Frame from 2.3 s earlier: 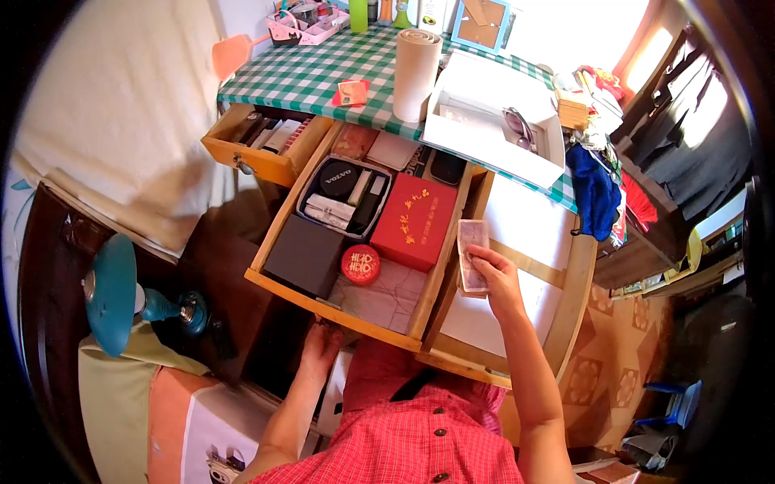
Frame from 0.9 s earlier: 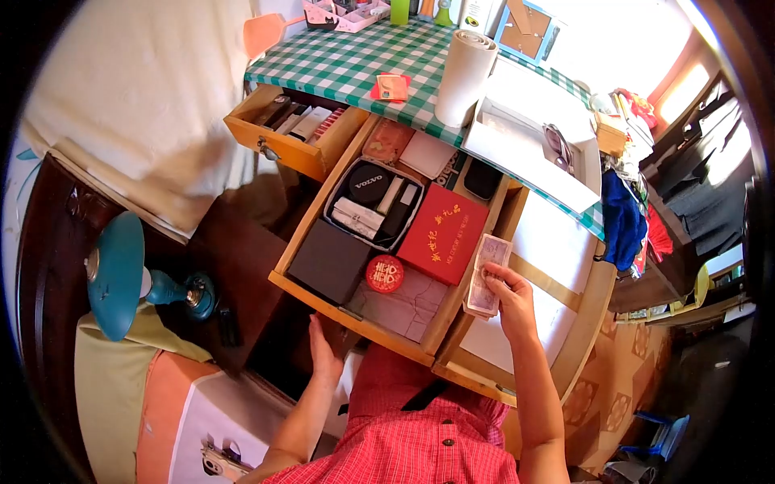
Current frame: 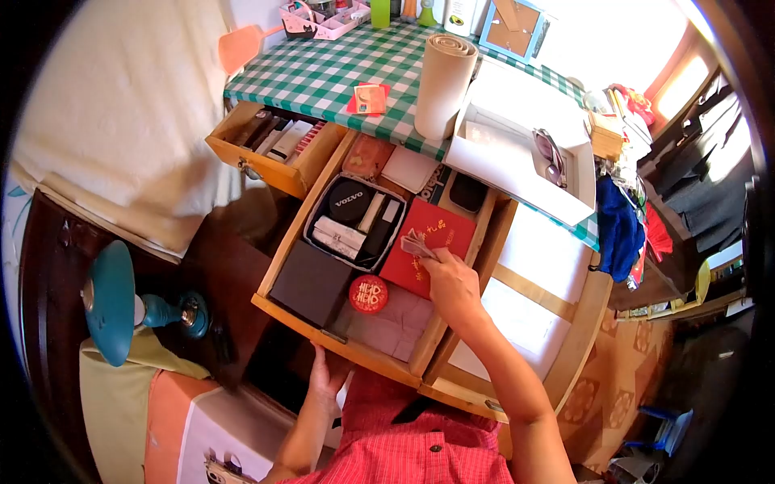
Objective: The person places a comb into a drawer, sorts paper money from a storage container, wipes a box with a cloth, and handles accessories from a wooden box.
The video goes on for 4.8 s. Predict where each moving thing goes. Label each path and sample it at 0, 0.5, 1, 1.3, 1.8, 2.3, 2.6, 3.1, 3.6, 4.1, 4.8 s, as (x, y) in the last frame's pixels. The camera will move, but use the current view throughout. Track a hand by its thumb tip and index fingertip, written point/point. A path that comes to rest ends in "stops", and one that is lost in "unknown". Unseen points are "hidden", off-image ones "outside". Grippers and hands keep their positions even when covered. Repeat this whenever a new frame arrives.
stack of paper banknotes: (418, 248) (457, 250) (493, 250) (505, 247) (506, 236) (507, 237) (480, 244) (441, 269) (436, 254) (442, 255) (353, 212)
wide wooden drawer with red and black boxes: (374, 254) (376, 250) (398, 216) (406, 194) (412, 174) (410, 178) stops
left hand: (310, 341)/(339, 328) (310, 333)/(338, 323) (343, 263)/(367, 265) (369, 216)/(385, 226) (398, 158)/(410, 176) (393, 160)/(399, 176) (346, 192)/(351, 195) (432, 231)/(452, 215) (407, 220)/(406, 191) (416, 220)/(406, 187) (319, 181)/(302, 155)
right hand: (436, 272)/(426, 262) (454, 263)/(456, 225) (496, 258)/(493, 222) (507, 253)/(505, 221) (508, 241)/(505, 216) (507, 245)/(506, 212) (479, 255)/(477, 224) (444, 285)/(447, 263) (457, 321)/(465, 310) (458, 299)/(460, 290) (449, 284)/(448, 247)

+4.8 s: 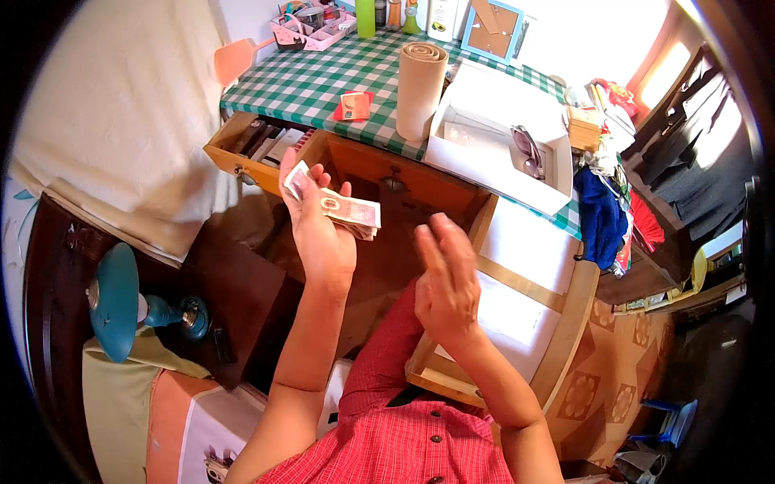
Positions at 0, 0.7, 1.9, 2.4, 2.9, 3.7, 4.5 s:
stack of paper banknotes: (335, 206) (350, 213) (362, 225) (365, 223) (386, 228) (403, 229) (344, 129)
left hand: (304, 178)/(290, 157) (314, 188)/(312, 165) (344, 205)/(326, 180) (346, 205)/(326, 179) (365, 201)/(340, 178) (362, 177)/(373, 196) (316, 145)/(317, 145)
right hand: (424, 267)/(418, 232) (403, 241)/(399, 235) (399, 264)/(403, 254) (393, 268)/(399, 264) (414, 242)/(408, 215) (432, 252)/(419, 236) (447, 186)/(443, 173)

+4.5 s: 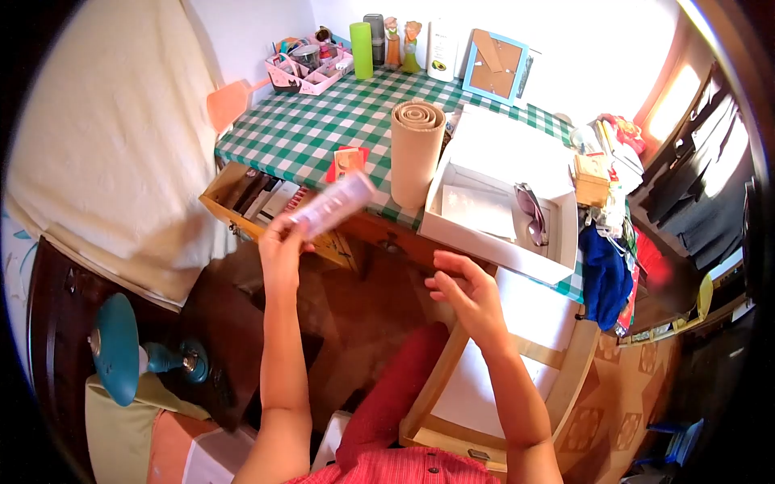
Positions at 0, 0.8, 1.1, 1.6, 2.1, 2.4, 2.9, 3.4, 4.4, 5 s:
stack of paper banknotes: (333, 204) (377, 156) (377, 156) (377, 156) (377, 156) (377, 156) (377, 156) (377, 156) hidden hidden
silver-grey envelope: (478, 211) (478, 211) (478, 215) (447, 228) (420, 276) (421, 286) (348, 196) (351, 177) (360, 165) (360, 165)
sunglasses: (530, 213) (530, 213) (530, 213) (530, 213) (530, 213) (526, 205) (419, 224) (350, 179) (365, 158) (365, 158)
white cardboard box with hinged lid: (505, 200) (505, 200) (505, 200) (505, 200) (505, 200) (505, 200) (505, 200) (505, 200) (500, 198) (498, 228)
left hand: (305, 220)/(306, 220) (402, 207)/(404, 198) (423, 217)/(429, 208) (421, 259)/(436, 239) (392, 277)/(399, 263) (397, 286)/(400, 271) (326, 194)/(326, 186) (346, 178)/(340, 172) (431, 206)/(425, 214) (430, 268)/(436, 257)
right hand: (440, 274)/(438, 255) (495, 218)/(495, 192) (495, 224)/(496, 194) (462, 283)/(465, 261) (597, 264)/(600, 248) (536, 222)/(542, 217) (441, 244)/(430, 231) (364, 198)/(369, 183) (559, 255)/(565, 238) (604, 277)/(622, 264)

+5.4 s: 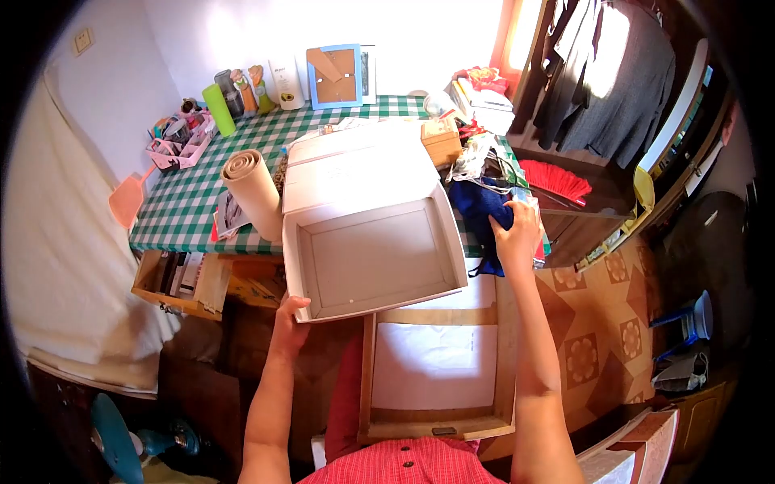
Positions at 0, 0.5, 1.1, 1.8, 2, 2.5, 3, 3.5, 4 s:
white cardboard box with hinged lid: (369, 227) (377, 218) (431, 221) (583, 264) (599, 267) (609, 272) (601, 280) (604, 286) (608, 293)
blue and black cloth: (484, 218) (505, 192) (597, 239) (564, 285) (558, 324) (581, 315) (612, 304) (616, 321) (616, 321)
left hand: (301, 297)/(309, 279) (308, 303)/(316, 279) (362, 325)/(354, 274) (535, 348)/(521, 289) (548, 330)/(532, 278) (566, 322)/(550, 274) (566, 315)/(546, 281) unknown
right hand: (494, 218)/(509, 204) (531, 173)/(532, 168) (639, 238)/(618, 216) (554, 306)/(586, 258) (555, 337)/(546, 318) (585, 332)/(581, 312) (582, 331)/(584, 323) (572, 345)/(577, 345) (568, 352)/(574, 348)

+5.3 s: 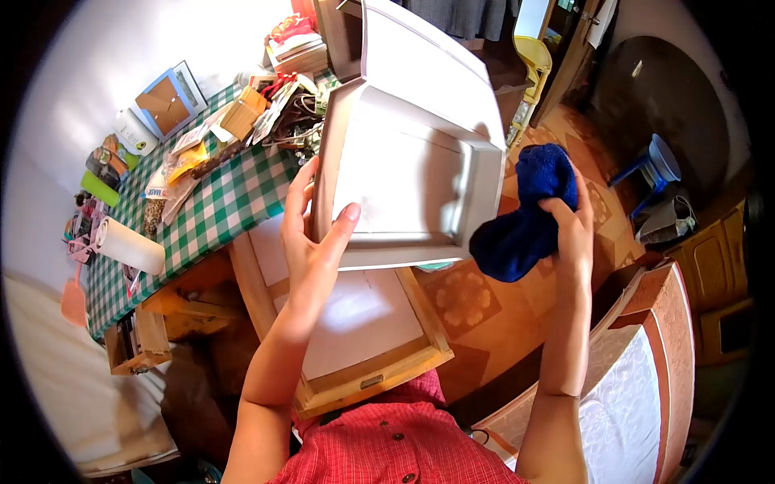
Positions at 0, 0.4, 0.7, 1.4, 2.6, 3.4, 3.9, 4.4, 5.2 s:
white cardboard box with hinged lid: (409, 151) (496, 145) (519, 149) (533, 135) (521, 107) (466, 143) (477, 179) (478, 185) (496, 168)
blue and black cloth: (530, 215) (520, 191) (541, 208) (512, 211) (506, 231) (488, 265) (491, 279) (493, 293) (495, 291)
left hand: (357, 205)/(319, 162) (428, 220)/(440, 152) (450, 210)/(489, 159) (476, 123)/(537, 129) (385, 78)/(405, 81) (372, 142)/(390, 144) (383, 175)/(396, 179) (388, 186)/(405, 187) (375, 196)/(390, 191)
right hand: (547, 203)/(553, 157) (568, 122)/(529, 114) (577, 156)/(558, 144) (529, 158)/(538, 150) (547, 186)/(528, 176) (526, 212)/(510, 202) (520, 230)/(512, 224) (523, 245)/(514, 239) (530, 239)/(522, 235)

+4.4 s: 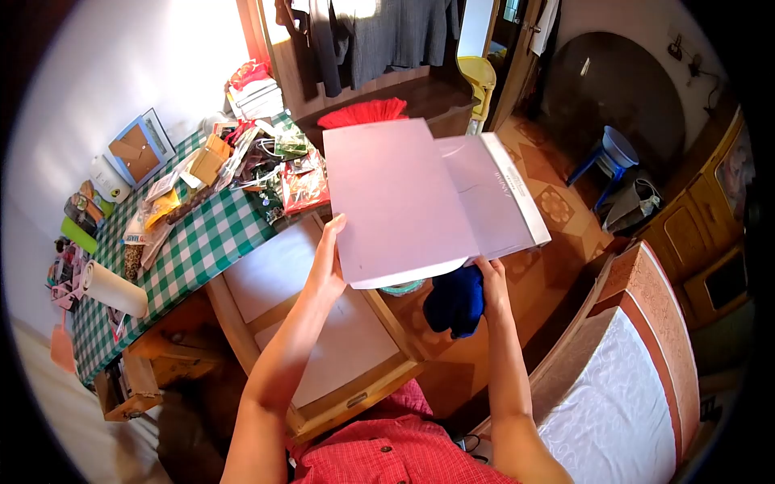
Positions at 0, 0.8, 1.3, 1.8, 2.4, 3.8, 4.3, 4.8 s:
white cardboard box with hinged lid: (424, 203) (438, 185) (425, 182) (344, 252) (345, 314) (360, 319) (360, 320) (365, 324)
blue and black cloth: (455, 300) (456, 298) (506, 301) (494, 272) (398, 293) (331, 304) (333, 316) (336, 308)
left hand: (342, 214)/(358, 214) (331, 226)/(346, 220) (254, 180)/(279, 157) (253, 263)/(268, 284) (287, 337)/(295, 334) (326, 349)/(291, 313) (325, 352)/(295, 314) (327, 353)/(298, 318)
right hand: (475, 251)/(467, 248) (480, 244)/(473, 242) (502, 261)/(493, 240) (500, 242)/(503, 219) (386, 310)/(384, 261) (316, 316)/(292, 296) (326, 331)/(297, 318) (328, 318)/(301, 300)

